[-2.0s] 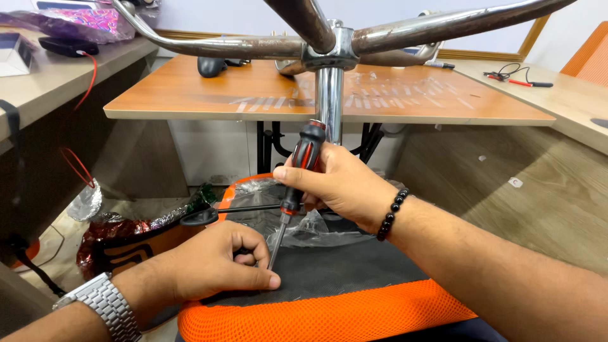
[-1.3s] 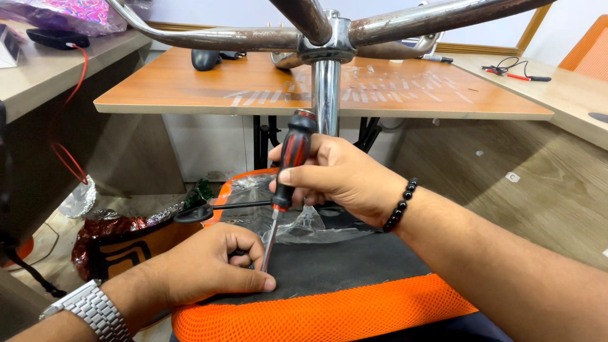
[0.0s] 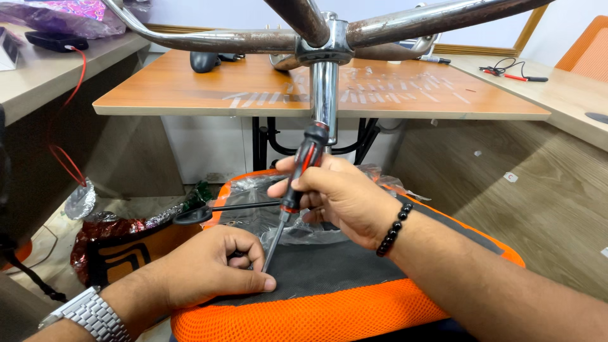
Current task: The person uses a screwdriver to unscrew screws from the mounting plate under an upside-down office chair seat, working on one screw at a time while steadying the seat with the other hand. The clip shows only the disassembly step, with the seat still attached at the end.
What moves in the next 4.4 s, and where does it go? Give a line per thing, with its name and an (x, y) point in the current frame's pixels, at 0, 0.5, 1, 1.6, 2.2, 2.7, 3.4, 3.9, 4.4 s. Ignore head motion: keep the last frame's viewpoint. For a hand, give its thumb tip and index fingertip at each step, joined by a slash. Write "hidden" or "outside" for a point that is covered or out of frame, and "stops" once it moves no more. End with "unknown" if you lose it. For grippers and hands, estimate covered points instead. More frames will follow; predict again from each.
black and red screwdriver: (299, 179) (295, 176) (300, 178) (295, 176) (285, 174) (288, 176) (284, 176) (297, 179) (296, 177)
right hand: (295, 177)/(280, 167) (292, 172)/(281, 171) (280, 169)/(279, 191) (289, 183)/(273, 186) (277, 180)/(265, 178) (282, 179)/(262, 173) (274, 186)/(273, 171) (275, 177)/(282, 182) (287, 171)/(274, 165)

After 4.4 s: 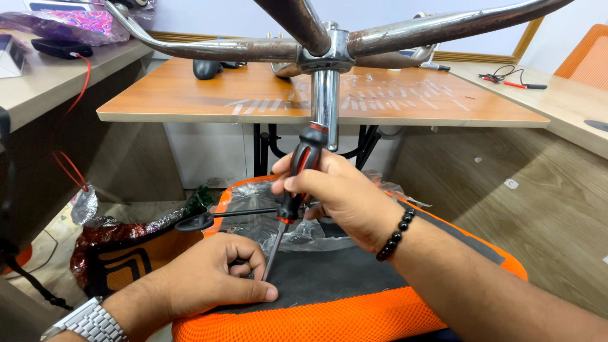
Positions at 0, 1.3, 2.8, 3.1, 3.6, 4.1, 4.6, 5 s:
black and red screwdriver: (297, 184) (297, 184) (364, 166) (364, 168) (335, 181) (332, 180) (310, 174) (296, 174)
clear plastic wrap: (306, 237) (306, 237) (304, 232) (316, 249) (320, 252) stops
left hand: (272, 297)/(254, 291) (272, 298)/(252, 292) (268, 261)/(263, 232) (277, 273)/(295, 266) (286, 257)/(281, 256) (290, 260)/(291, 247) (294, 251)/(291, 248) (299, 251)/(289, 250)
right hand: (288, 178)/(276, 172) (285, 179)/(285, 176) (363, 144)/(364, 140) (363, 146)/(364, 140) (327, 166)/(332, 158) (323, 163)/(328, 154) (297, 166)/(321, 147) (285, 165)/(298, 134)

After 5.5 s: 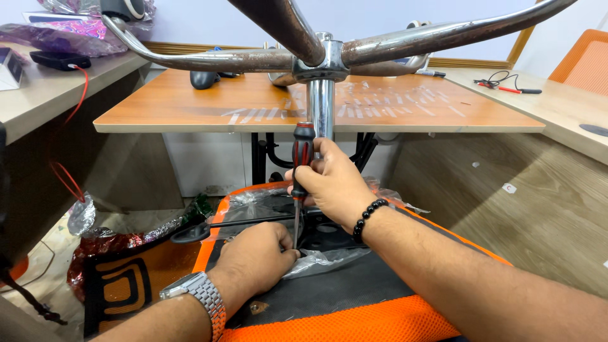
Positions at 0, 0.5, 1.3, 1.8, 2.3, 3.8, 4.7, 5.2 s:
right hand: (296, 169)/(302, 149) (287, 166)/(302, 147) (289, 169)/(307, 141) (290, 163)/(293, 155) (298, 128)/(292, 147) (285, 107)/(283, 131) (279, 149)/(305, 143) (285, 155)/(304, 153)

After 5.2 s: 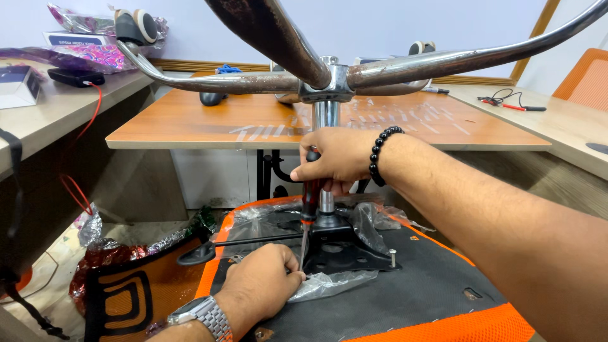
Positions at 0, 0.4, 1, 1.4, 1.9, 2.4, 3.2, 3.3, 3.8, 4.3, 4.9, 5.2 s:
black and red screwdriver: (310, 203) (301, 202) (291, 208) (311, 209) (317, 206) (317, 206) (294, 207) (295, 207) (299, 203) (301, 207) stops
right hand: (293, 175)/(311, 172) (285, 176)/(304, 155) (287, 166)/(274, 152) (312, 138)/(307, 163) (326, 141)/(316, 168) (327, 140)/(318, 169) (297, 136)/(278, 170) (301, 134)/(278, 167) (310, 137)/(282, 169) (317, 139)/(286, 175) (319, 136)/(289, 181) (306, 144)/(292, 179)

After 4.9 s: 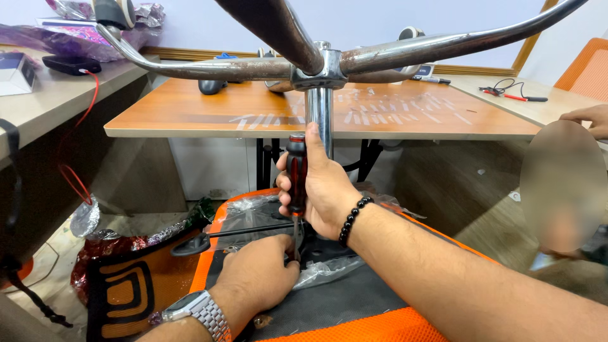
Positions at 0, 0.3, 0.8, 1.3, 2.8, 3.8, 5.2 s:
right hand: (315, 123)/(285, 168) (301, 130)/(288, 167) (310, 126)/(287, 170) (309, 134)/(280, 167) (301, 172)/(308, 144) (294, 156)/(308, 141) (285, 168)/(297, 150)

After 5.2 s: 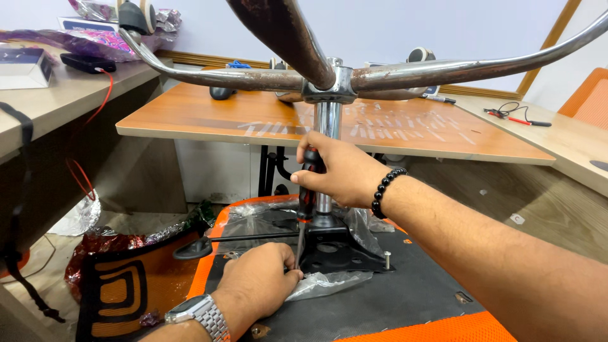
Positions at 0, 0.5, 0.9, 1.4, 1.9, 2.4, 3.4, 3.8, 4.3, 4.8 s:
black and red screwdriver: (306, 203) (315, 201) (311, 201) (313, 201) (309, 204) (302, 205) (306, 206) (320, 205) (334, 215) (333, 214)
right hand: (293, 179)/(306, 163) (294, 163)/(326, 173) (296, 179)/(324, 174) (307, 180)/(314, 176) (291, 170)/(307, 171) (297, 170)/(298, 151) (303, 170)/(309, 151) (328, 167)/(322, 161) (351, 184)/(348, 173) (347, 187)/(343, 175)

